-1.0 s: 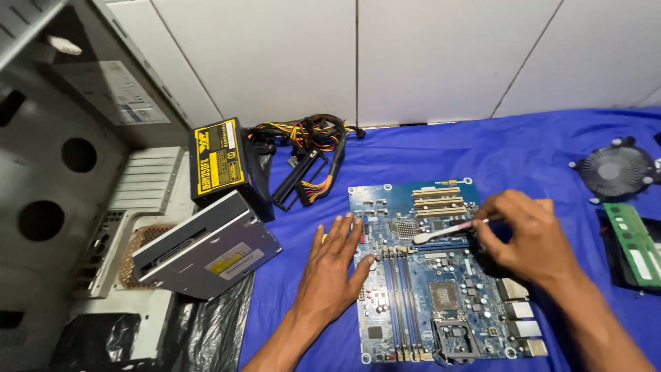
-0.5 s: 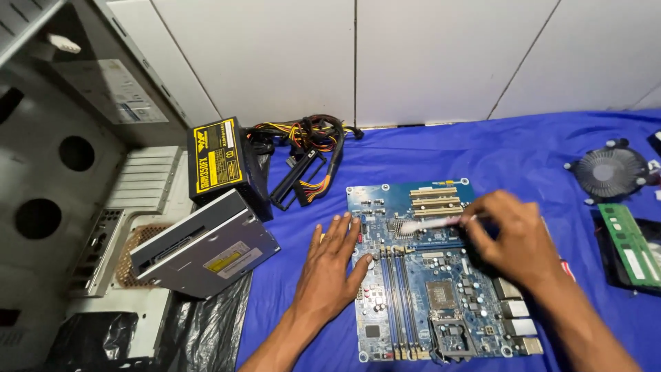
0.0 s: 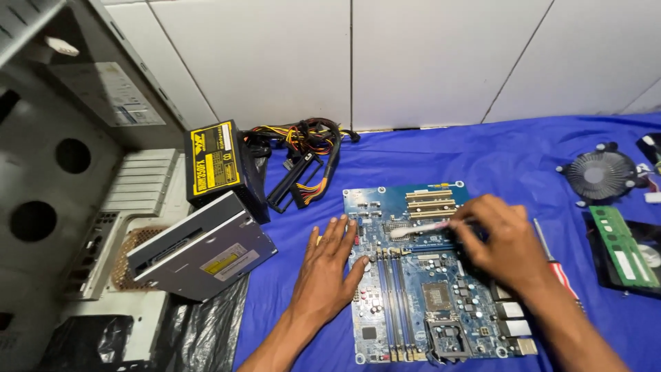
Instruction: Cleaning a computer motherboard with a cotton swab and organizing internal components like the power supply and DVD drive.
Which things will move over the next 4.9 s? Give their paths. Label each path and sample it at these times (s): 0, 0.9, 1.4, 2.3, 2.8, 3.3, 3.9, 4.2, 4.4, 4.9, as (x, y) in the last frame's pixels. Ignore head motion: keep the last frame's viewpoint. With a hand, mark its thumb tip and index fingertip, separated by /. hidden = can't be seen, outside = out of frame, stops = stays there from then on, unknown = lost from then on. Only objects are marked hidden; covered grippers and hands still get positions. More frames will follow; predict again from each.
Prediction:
white and pink toothbrush: (432, 226) (445, 220) (449, 220) (458, 217) (441, 221) (433, 231) (438, 232) (458, 217) stops
right hand: (459, 222)/(461, 220) (466, 221)/(470, 217) (468, 223)/(471, 219) (475, 222)/(481, 221) (463, 224)/(468, 220) (458, 227)/(458, 225) (460, 229)/(464, 227) (480, 217)/(488, 217) (492, 213)/(500, 211) (493, 217)/(497, 217)

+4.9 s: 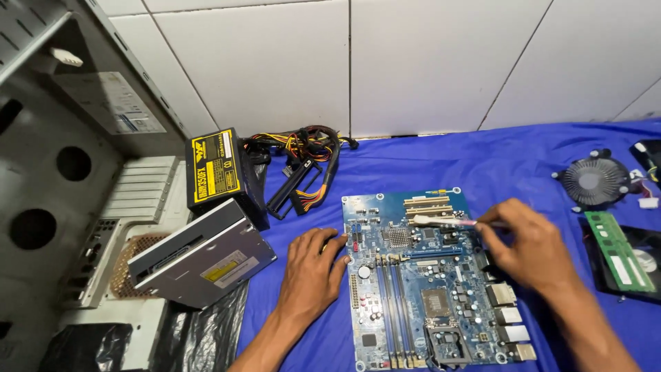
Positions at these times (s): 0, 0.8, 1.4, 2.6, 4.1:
white and pink toothbrush: (456, 222) (456, 206) (431, 230) (437, 228) (431, 233)
right hand: (488, 223)/(492, 223) (480, 219)/(480, 216) (445, 268)/(443, 250) (446, 263)/(454, 250) (468, 241)/(449, 227)

